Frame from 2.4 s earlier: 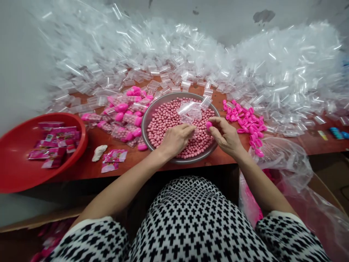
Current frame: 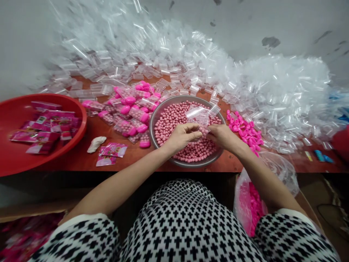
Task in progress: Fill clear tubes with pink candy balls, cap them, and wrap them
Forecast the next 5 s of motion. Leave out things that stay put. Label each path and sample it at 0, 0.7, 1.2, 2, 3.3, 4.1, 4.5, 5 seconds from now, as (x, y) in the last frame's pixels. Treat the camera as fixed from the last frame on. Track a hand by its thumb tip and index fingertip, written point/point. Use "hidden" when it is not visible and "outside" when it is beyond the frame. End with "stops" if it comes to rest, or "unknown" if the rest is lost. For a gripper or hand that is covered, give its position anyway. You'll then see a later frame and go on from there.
clear plastic tube: (201, 132) (204, 129) (201, 131) (198, 128) (145, 104) hidden hidden hidden
pink flip cap: (209, 131) (221, 128) (209, 128) (210, 124) (153, 101) hidden hidden hidden
clear plastic tube: hidden hidden hidden hidden (190, 138) (201, 138) (205, 138) (213, 132)
pink flip cap: hidden hidden hidden hidden hidden hidden (240, 139) (228, 148)
left hand: (206, 135)/(204, 132) (206, 135)/(207, 131) (204, 134)/(209, 130) (204, 129)/(205, 122) (166, 104)/(163, 89) unknown
right hand: (207, 134)/(205, 136) (217, 125)/(214, 114) (206, 133)/(206, 128) (216, 144)/(215, 118) (200, 137)/(201, 132) (236, 136)/(234, 132) (241, 140)/(239, 140) (232, 147)/(230, 147)

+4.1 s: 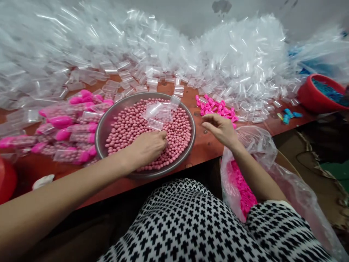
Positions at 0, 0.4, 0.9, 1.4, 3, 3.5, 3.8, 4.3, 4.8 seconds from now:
clear plastic tube: (165, 139) (171, 137) (170, 131) (167, 126) (158, 131) (158, 131) (162, 133) (160, 137) (160, 138)
pink flip cap: hidden (214, 123) (204, 136) (203, 136) (204, 136) (207, 134) (204, 127) (169, 133) (169, 135)
right hand: (202, 125)/(200, 120) (215, 124)/(214, 124) (206, 135)/(206, 135) (201, 136)/(202, 132) (201, 130)/(201, 130) (203, 128)/(204, 128) (201, 127)/(201, 125) (170, 137)/(164, 129) (170, 139)/(166, 136)

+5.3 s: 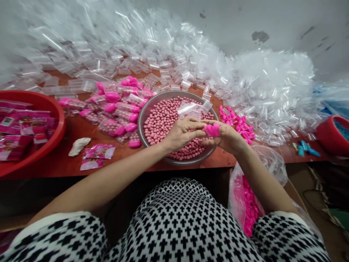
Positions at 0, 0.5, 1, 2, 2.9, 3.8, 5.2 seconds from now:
clear plastic tube: (201, 131) (197, 129) (123, 75) hidden hidden hidden hidden
pink flip cap: (212, 130) (206, 128) (135, 73) hidden hidden hidden hidden
clear plastic tube: hidden hidden (182, 138) (183, 138) (205, 132) (199, 135) (193, 130)
pink flip cap: hidden hidden hidden (250, 155) (241, 144) (230, 138) (204, 134)
left hand: (206, 134)/(210, 128) (202, 129)/(206, 124) (148, 83)/(142, 67) (176, 138)/(177, 142) (204, 135)/(203, 125) (202, 134)/(202, 131) (198, 130)/(198, 127)
right hand: (217, 129)/(204, 124) (206, 122)/(200, 125) (217, 117)/(208, 119) (254, 154)/(251, 153) (239, 146)/(236, 149) (224, 134)/(226, 129) (205, 131)/(207, 126)

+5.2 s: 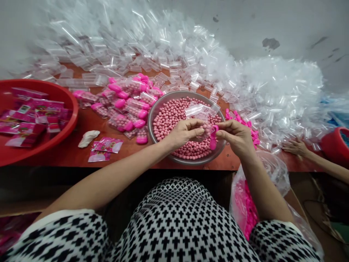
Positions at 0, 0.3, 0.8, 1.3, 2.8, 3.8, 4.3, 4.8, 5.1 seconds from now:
clear plastic tube: (204, 131) (204, 130) (200, 131) (198, 130) (115, 82) hidden hidden hidden hidden
pink flip cap: (214, 135) (216, 127) (207, 130) (205, 128) (118, 86) hidden hidden hidden hidden
clear plastic tube: hidden hidden hidden hidden hidden hidden (202, 135) (212, 132) (213, 130)
left hand: (208, 131)/(208, 128) (205, 131)/(207, 127) (203, 133)/(209, 130) (203, 132)/(208, 130) (141, 85)/(133, 65) unknown
right hand: (215, 133)/(216, 128) (217, 124)/(218, 120) (207, 134)/(207, 132) (205, 131)/(203, 128) (232, 117)/(220, 118) (249, 141)/(245, 141) (246, 151)/(246, 150) (251, 156)/(243, 153) (245, 155)/(239, 153)

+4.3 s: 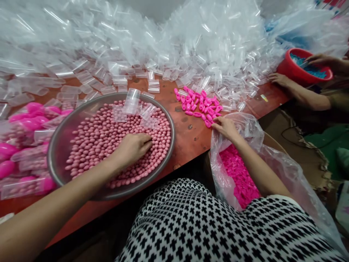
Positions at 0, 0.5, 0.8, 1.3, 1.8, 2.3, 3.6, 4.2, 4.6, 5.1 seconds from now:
clear plastic tube: (147, 142) (141, 141) (140, 138) (130, 139) (130, 137) (131, 145) (130, 148) (110, 144) outside hidden
pink flip cap: (216, 124) (212, 128) (210, 128) (196, 131) (175, 135) (133, 143) (139, 145) (118, 134) outside hidden
left hand: (152, 143)/(150, 149) (141, 141)/(138, 135) (142, 143)/(144, 131) (133, 141)/(137, 132) (128, 144)/(136, 131) (136, 149)/(143, 140) (136, 149)/(139, 142) (112, 143)/(122, 136) outside (127, 115)/(119, 113)
right hand: (212, 125)/(212, 123) (217, 128)/(210, 128) (211, 131)/(206, 131) (193, 137)/(188, 136) (197, 135)/(195, 133) (136, 146)/(122, 137) (128, 145)/(127, 143) (121, 116)/(116, 142) (141, 117)/(140, 123) (178, 114)/(175, 114)

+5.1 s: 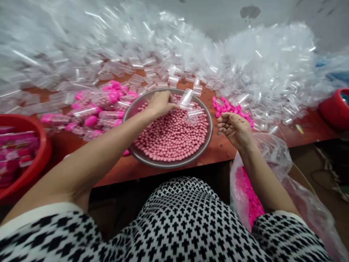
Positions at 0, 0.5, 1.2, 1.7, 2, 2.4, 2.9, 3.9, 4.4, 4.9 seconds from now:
clear plastic tube: (173, 101) (179, 110) (191, 126) (190, 128) (185, 125) (186, 121) (187, 124) (181, 128) (185, 134) (183, 128)
pink flip cap: hidden (236, 130) (229, 137) (226, 140) (226, 138) (222, 136) (224, 136) (190, 126) (192, 135) (197, 125)
right hand: (231, 116)/(223, 116) (241, 129)/(238, 128) (229, 136)/(227, 136) (226, 143)/(227, 141) (225, 139)/(225, 134) (223, 136)/(220, 135) (223, 138)/(224, 134) (190, 131)/(185, 121) (193, 139)/(187, 134) (210, 125)/(202, 116)

